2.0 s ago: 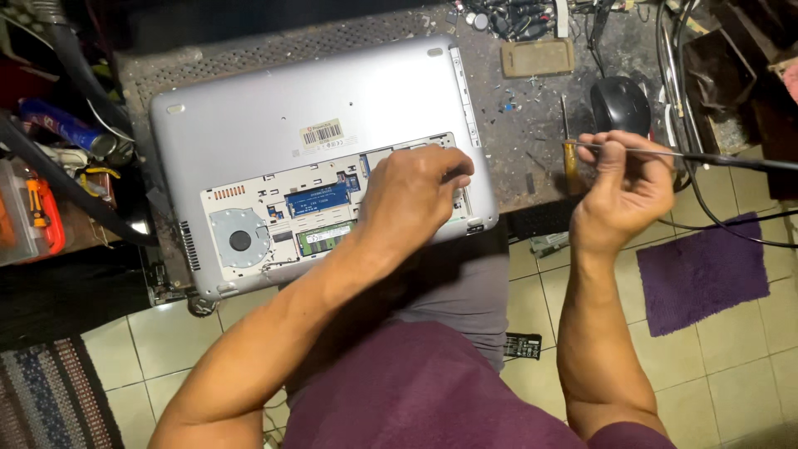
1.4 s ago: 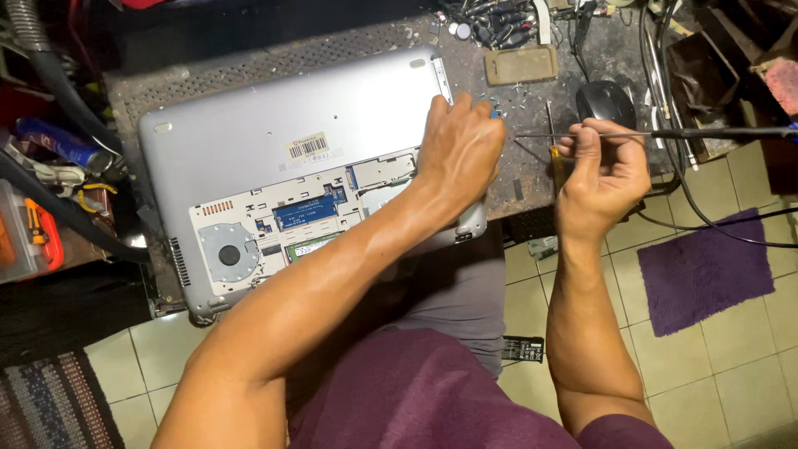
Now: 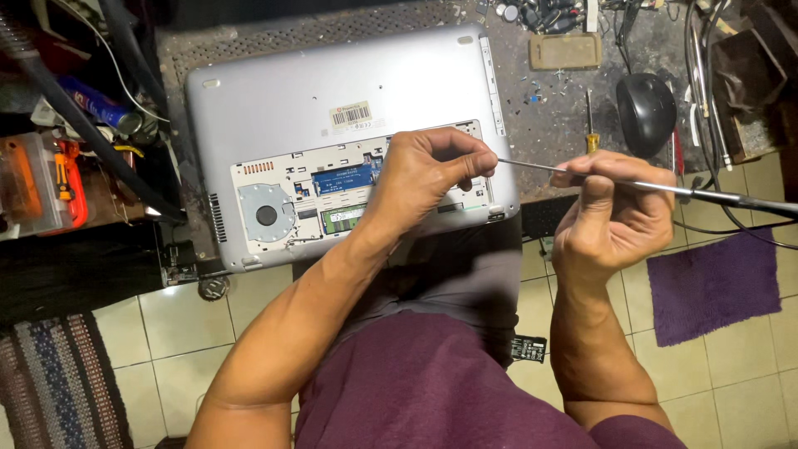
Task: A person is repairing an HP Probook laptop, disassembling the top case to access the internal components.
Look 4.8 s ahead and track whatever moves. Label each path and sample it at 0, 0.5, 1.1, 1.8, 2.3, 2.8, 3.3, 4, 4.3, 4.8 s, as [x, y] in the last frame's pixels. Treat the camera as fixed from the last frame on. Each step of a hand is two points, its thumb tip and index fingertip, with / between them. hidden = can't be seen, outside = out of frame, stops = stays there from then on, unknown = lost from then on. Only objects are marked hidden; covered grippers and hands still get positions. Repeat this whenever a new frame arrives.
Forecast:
long black-handled screwdriver: [667, 190] [656, 194] [584, 200] [560, 205] [540, 177] [540, 176] [540, 184] [543, 180] [534, 184] [543, 177]
left hand: [498, 159]/[492, 162] [492, 166]/[487, 169] [460, 164]/[448, 140] [516, 211]/[519, 188] [517, 197]/[510, 195] [476, 192]/[515, 183] [469, 192]/[511, 186] [478, 195]/[505, 190] [479, 190]/[503, 190] [478, 190]/[494, 189]
right hand: [598, 174]/[603, 172] [580, 178]/[589, 178] [505, 191]/[497, 192] [497, 196]/[496, 194] [504, 221]/[545, 128] [536, 183]/[538, 134] [533, 161]/[548, 133] [551, 160]/[541, 136] [569, 151]/[547, 144] [493, 181]/[489, 168]

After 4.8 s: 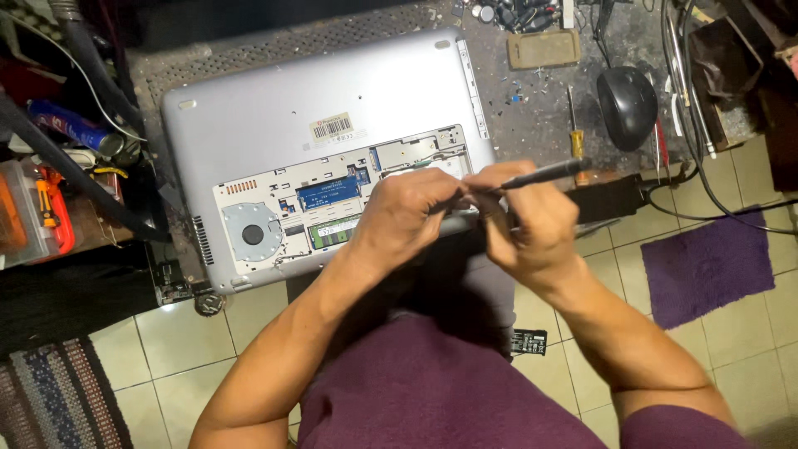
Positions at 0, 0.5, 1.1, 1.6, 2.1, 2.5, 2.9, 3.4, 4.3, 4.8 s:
long black-handled screwdriver: [524, 180] [678, 123] [681, 111] [690, 110] [697, 117] [656, 162] [616, 187] [559, 223] [461, 216] [445, 209]
left hand: [461, 195]/[477, 193] [434, 177]/[442, 163] [478, 155]/[484, 148] [546, 103]/[518, 113] [533, 89]/[517, 100] [487, 143]/[482, 144] [460, 159]/[453, 157] [386, 184]/[388, 157] [428, 232]/[430, 216] [386, 216]/[428, 208]
right hand: [475, 187]/[469, 175] [593, 100]/[588, 101] [593, 97]/[589, 96] [599, 98]/[601, 96] [621, 99]/[624, 96] [570, 146]/[570, 141] [527, 168]/[533, 163] [441, 203]/[437, 207] [422, 212]/[418, 209] [457, 246]/[463, 149]

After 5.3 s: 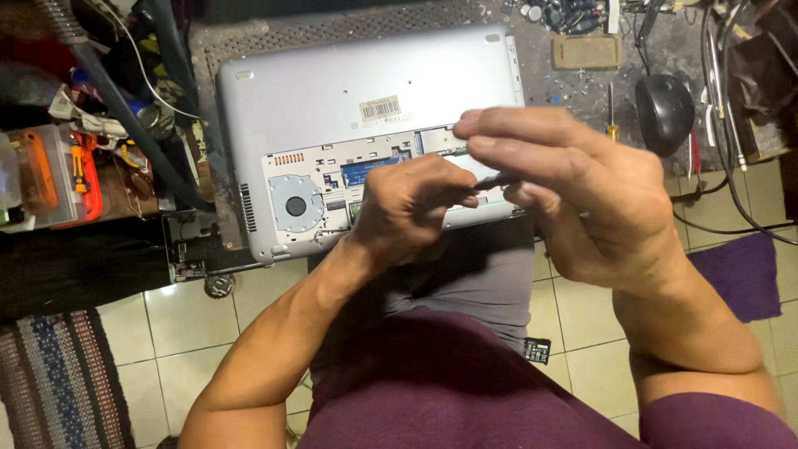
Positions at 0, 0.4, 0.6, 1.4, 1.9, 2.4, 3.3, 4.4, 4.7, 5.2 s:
long black-handled screwdriver: [496, 181] [473, 191] [473, 169] [745, 86] [711, 102] [698, 130] [658, 118] [720, 61] [667, 102] [640, 103]
left hand: [450, 195]/[475, 194] [447, 212]/[471, 188] [447, 188]/[459, 180] [448, 156]/[460, 148] [539, 134]/[545, 123] [512, 125]/[507, 125] [467, 129]/[466, 78] [308, 122]/[305, 111] [321, 119]/[318, 108] [427, 91]/[427, 79]
right hand: [518, 179]/[486, 154] [494, 185]/[488, 145] [468, 176]/[470, 153] [677, 77]/[682, 78] [651, 109]/[661, 105] [640, 122]/[657, 124] [606, 110]/[619, 110] [628, 73]/[641, 62] [579, 100]/[588, 93] [568, 93]/[562, 95]

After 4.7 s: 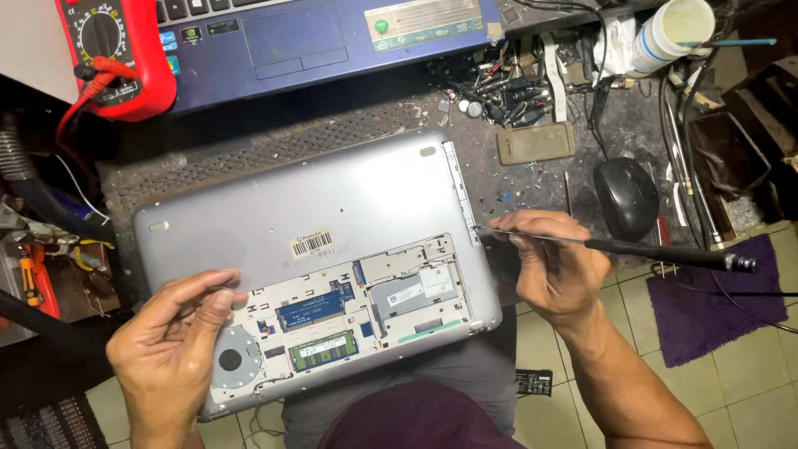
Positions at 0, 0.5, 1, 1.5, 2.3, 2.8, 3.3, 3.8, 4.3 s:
long black-handled screwdriver: [611, 246] [581, 247] [539, 209] [539, 219] [720, 223] [680, 198] [687, 235] [690, 242] [675, 186]
left hand: [230, 292]/[228, 276] [329, 283]/[331, 264] [519, 239]/[530, 236] [471, 226]/[539, 226] [437, 212]/[453, 210] [446, 217]/[458, 214] [487, 254]/[493, 230] [480, 217]/[482, 208] [469, 178]/[466, 157]
right hand: [519, 231]/[525, 231] [504, 227]/[497, 232] [500, 223]/[512, 224] [572, 201]/[566, 185] [602, 199]/[591, 201] [593, 189]/[589, 189] [590, 225]/[589, 218] [563, 218]/[563, 214] [538, 179]/[534, 172]

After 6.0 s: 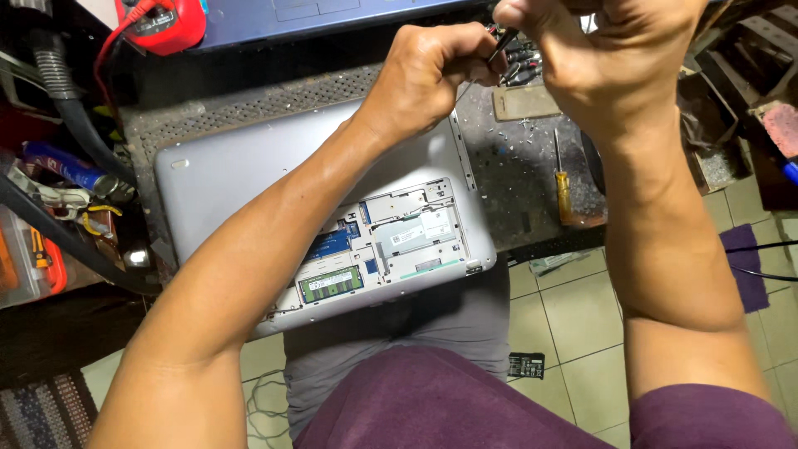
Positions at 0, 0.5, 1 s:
left hand: [459, 73]/[503, 73] [459, 68]/[489, 73] [475, 68]/[492, 64]

